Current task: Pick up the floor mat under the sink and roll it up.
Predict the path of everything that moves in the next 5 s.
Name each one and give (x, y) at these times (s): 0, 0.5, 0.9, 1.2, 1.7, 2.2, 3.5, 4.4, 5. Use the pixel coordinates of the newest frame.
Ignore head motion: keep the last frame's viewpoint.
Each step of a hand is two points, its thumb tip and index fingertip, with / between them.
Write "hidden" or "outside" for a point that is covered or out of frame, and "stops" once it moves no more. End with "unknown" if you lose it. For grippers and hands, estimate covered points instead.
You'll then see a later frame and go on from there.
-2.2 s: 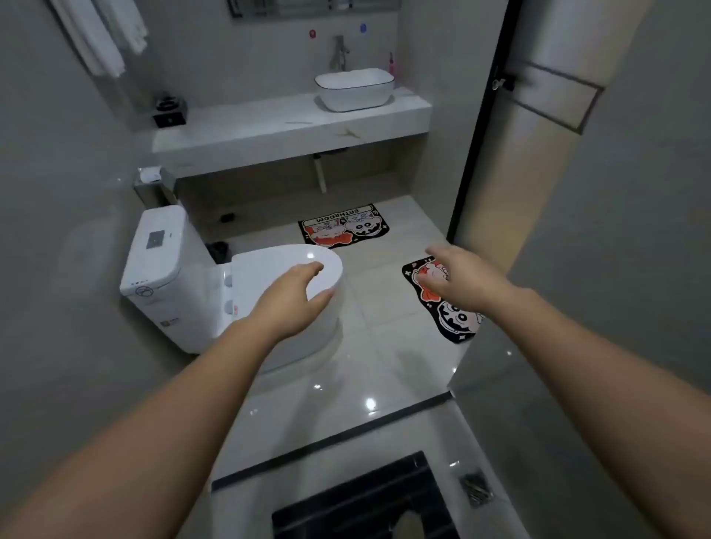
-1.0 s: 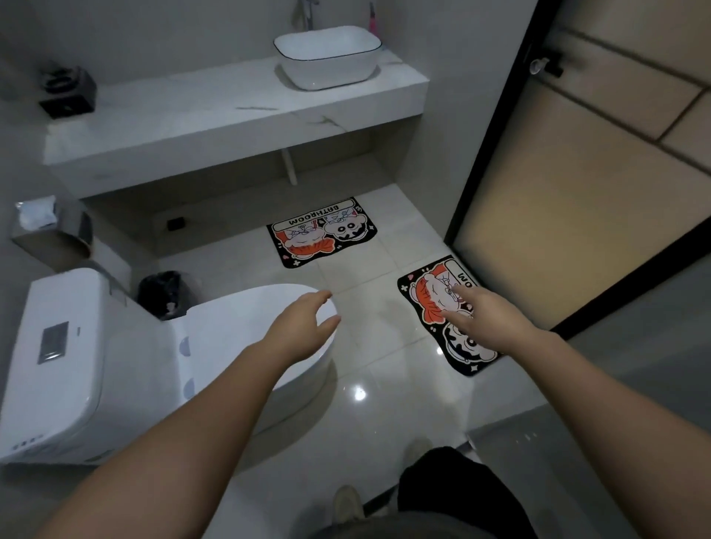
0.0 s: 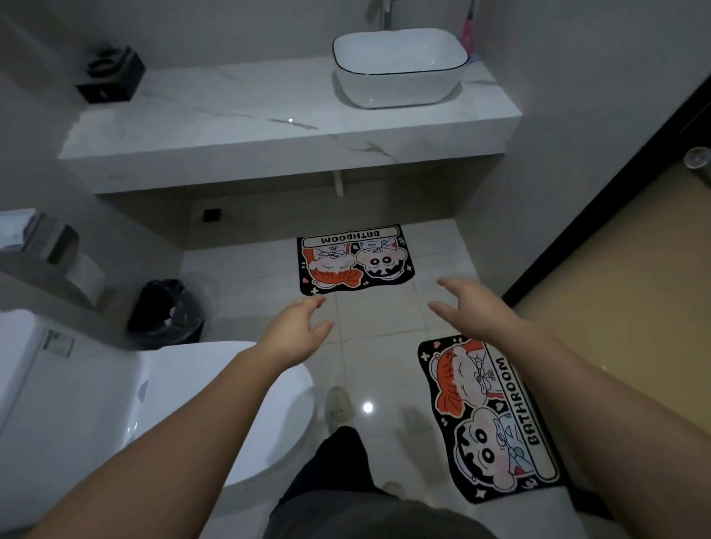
black cartoon bathroom mat: (354, 259) (354, 259) (354, 259) (354, 259) (354, 259) (354, 259) (355, 266) (355, 242) (358, 221)
left hand: (331, 318)/(322, 292) (325, 217)/(322, 203) (325, 189)/(322, 178) (325, 178)/(321, 170) (334, 173)/(335, 171) (338, 219)/(338, 218) (360, 242)/(366, 234) (357, 218)/(360, 209) (356, 194)/(356, 193)
right hand: (429, 302)/(439, 275) (398, 207)/(408, 194) (391, 183)/(398, 177) (386, 167)/(391, 165) (377, 168)/(379, 169) (375, 221)/(377, 219) (397, 257)/(405, 251) (368, 214)/(357, 204) (374, 194)/(365, 184)

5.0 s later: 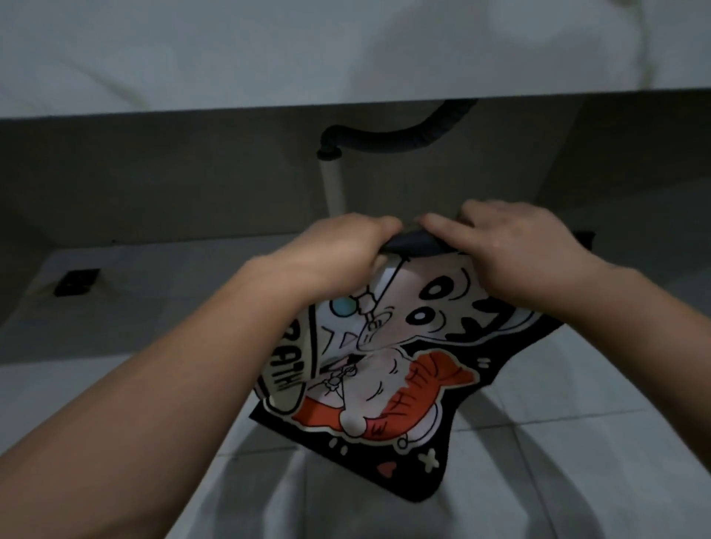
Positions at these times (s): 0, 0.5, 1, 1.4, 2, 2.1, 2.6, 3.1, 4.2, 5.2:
black cartoon bathroom mat: (389, 339) (379, 348) (378, 364) (378, 354) (373, 360) (372, 361) (378, 364) (381, 361) (391, 359) (390, 345)
left hand: (388, 250)/(390, 244) (368, 294)/(372, 291) (385, 297)/(377, 302) (377, 286)/(376, 282) (355, 308)/(369, 299) (354, 299)/(371, 292) (380, 300)/(380, 280) (365, 305)/(384, 274) (370, 298)/(381, 284) (377, 330)/(380, 297)
right hand: (463, 250)/(426, 211) (440, 276)/(399, 250) (441, 295)/(400, 269) (411, 291)/(395, 245) (433, 307)/(387, 278) (429, 304)/(380, 272) (394, 308)/(374, 258) (415, 297)/(375, 260) (405, 332)/(405, 309) (416, 311)/(415, 295)

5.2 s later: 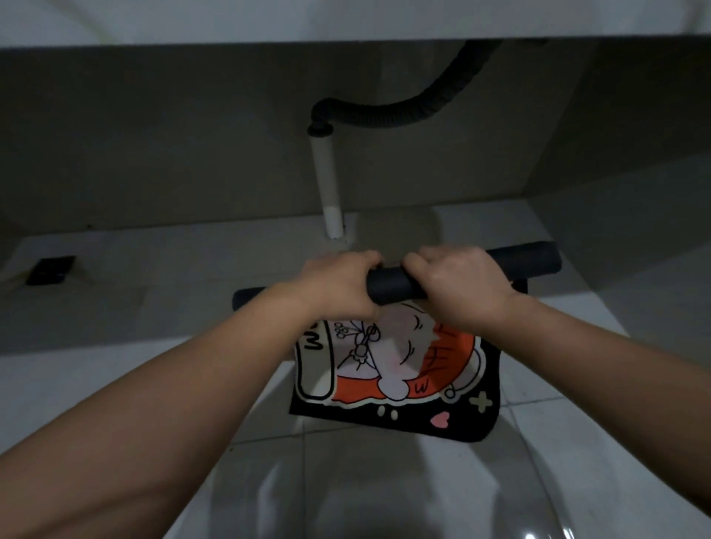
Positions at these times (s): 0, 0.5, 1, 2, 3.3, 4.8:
black cartoon bathroom mat: (394, 328) (394, 311) (393, 305) (392, 304) (394, 298) (384, 299)
left hand: (380, 312)/(383, 278) (382, 291)/(383, 268) (366, 291)/(369, 273) (380, 312)/(383, 279) (379, 307)/(382, 273) (376, 322)/(369, 289)
right hand: (421, 291)/(421, 274) (411, 293)/(405, 279) (402, 312)/(397, 282) (420, 291)/(412, 277) (400, 313)/(398, 292) (397, 306)/(389, 281)

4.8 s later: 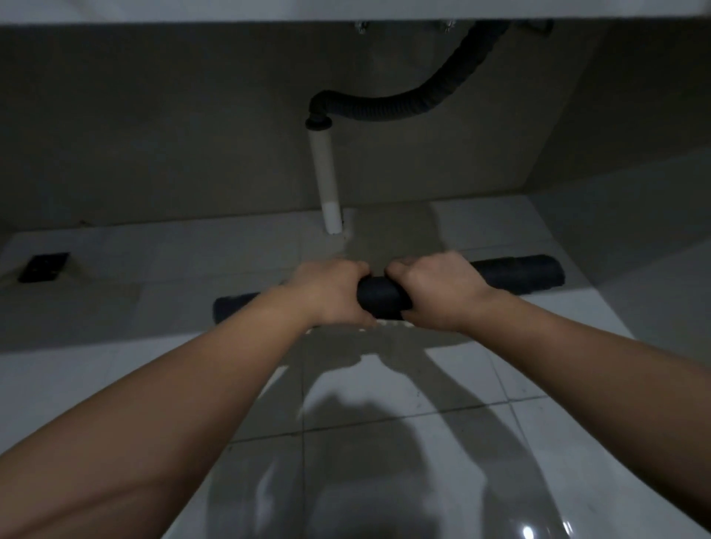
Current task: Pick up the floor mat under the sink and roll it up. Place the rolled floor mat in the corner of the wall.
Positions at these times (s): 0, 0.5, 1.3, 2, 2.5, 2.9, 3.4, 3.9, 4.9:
black cartoon bathroom mat: (384, 296) (384, 289) (390, 283) (493, 313) (600, 271) (661, 244) (627, 254) (618, 262) (641, 261)
left hand: (377, 319)/(369, 285) (368, 296)/(368, 271) (377, 304)/(377, 265) (450, 312)/(457, 292) (540, 291)/(538, 264) (637, 257)/(622, 266) (614, 269)/(592, 272) (602, 289)/(584, 273) (604, 310)/(615, 292)
right hand: (398, 303)/(390, 277) (396, 313)/(390, 284) (414, 291)/(407, 270) (540, 357)/(526, 325) (599, 322)/(598, 303) (645, 296)/(645, 285) (624, 327)/(626, 293) (620, 331)/(615, 303) (642, 330)/(636, 305)

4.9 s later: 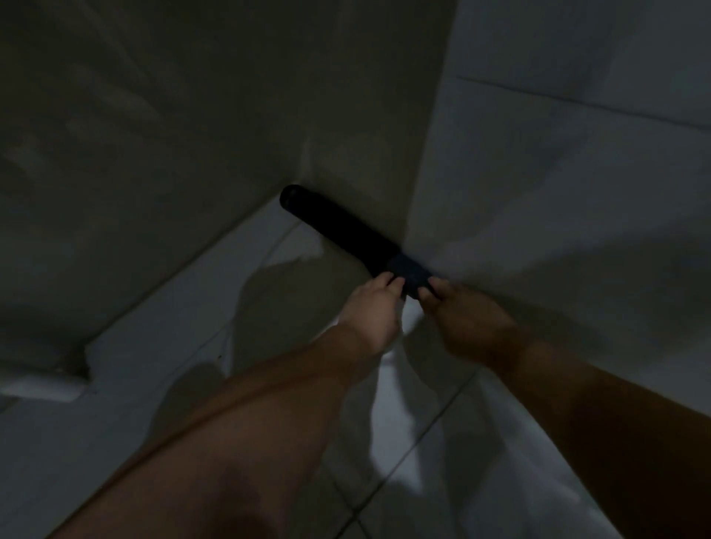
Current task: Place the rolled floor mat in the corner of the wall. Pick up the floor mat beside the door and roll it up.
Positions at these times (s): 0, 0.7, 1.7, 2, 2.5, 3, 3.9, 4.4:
black cartoon bathroom mat: (372, 247) (369, 267) hidden hidden hidden hidden hidden hidden
left hand: (397, 308)/(400, 272) outside unknown
right hand: (440, 314)/(422, 281) outside unknown

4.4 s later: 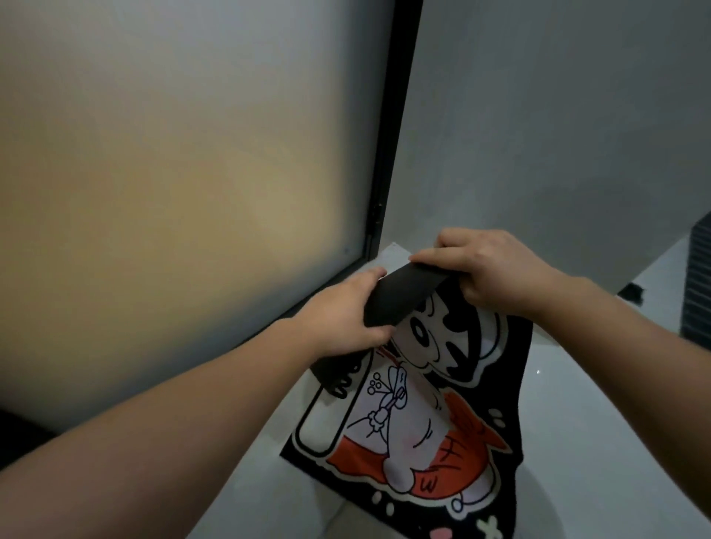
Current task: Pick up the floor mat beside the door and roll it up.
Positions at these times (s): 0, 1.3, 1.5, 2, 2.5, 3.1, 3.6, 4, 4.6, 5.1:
black cartoon bathroom mat: (417, 389) (387, 384) (388, 381) (383, 382) (378, 375) (374, 369) (371, 371) (372, 373) (372, 371) (364, 370)
left hand: (396, 330)/(389, 266) (327, 289)/(343, 271) (309, 285)/(331, 276) (343, 294)/(322, 280) (339, 276)/(330, 271) (324, 288)/(330, 281) (351, 292)/(345, 285) (345, 285)/(337, 275) (364, 293)/(362, 277) (346, 287)/(351, 280)
right hand: (453, 270)/(412, 255) (440, 286)/(368, 271) (423, 295)/(372, 273) (442, 294)/(390, 277) (431, 279)/(396, 261) (423, 300)/(420, 282) (439, 284)/(395, 259) (413, 284)/(413, 272) (402, 288)/(407, 276) (385, 302)/(394, 290)

